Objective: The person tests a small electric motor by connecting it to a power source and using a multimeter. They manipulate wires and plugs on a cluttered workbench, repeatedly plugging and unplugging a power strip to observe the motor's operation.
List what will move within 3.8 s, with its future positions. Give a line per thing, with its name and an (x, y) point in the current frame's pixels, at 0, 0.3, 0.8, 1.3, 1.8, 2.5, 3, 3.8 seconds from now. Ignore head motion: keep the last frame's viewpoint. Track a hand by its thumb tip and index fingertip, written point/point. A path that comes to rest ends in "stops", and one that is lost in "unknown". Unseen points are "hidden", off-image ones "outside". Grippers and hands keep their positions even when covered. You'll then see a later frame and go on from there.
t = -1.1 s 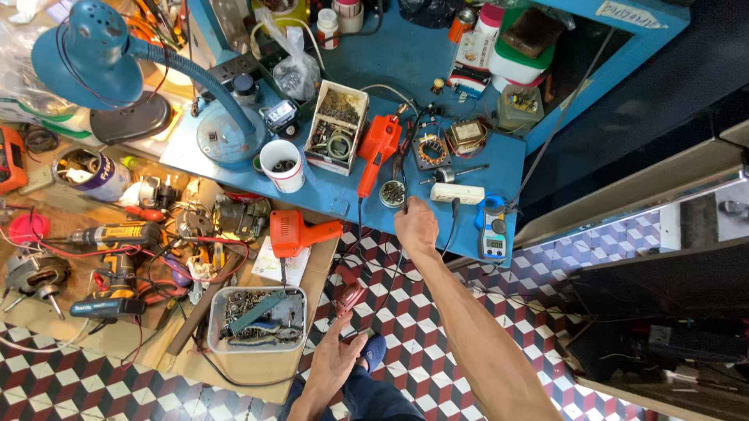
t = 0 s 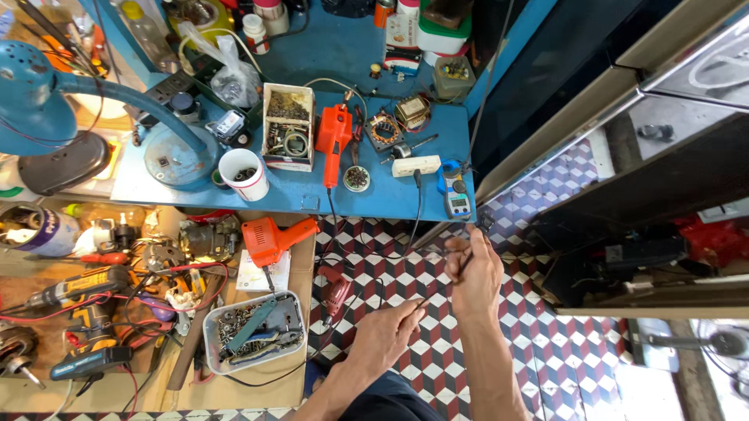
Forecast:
black power plug with cord: (481, 232) (488, 218) (429, 212) (419, 185) (424, 185) (422, 187) (418, 181) (414, 181)
left hand: (420, 313)/(424, 303) (436, 305)/(435, 305) (407, 171)/(394, 152) (406, 172)/(397, 163) (402, 173)/(398, 156) (406, 170)/(403, 157) stops
right hand: (476, 225)/(460, 223) (490, 224)/(474, 231) (432, 223)/(431, 213) (423, 194)/(425, 190) (422, 189)/(426, 188) (422, 195)/(425, 193) (424, 185)/(415, 196) (418, 187)/(418, 195)

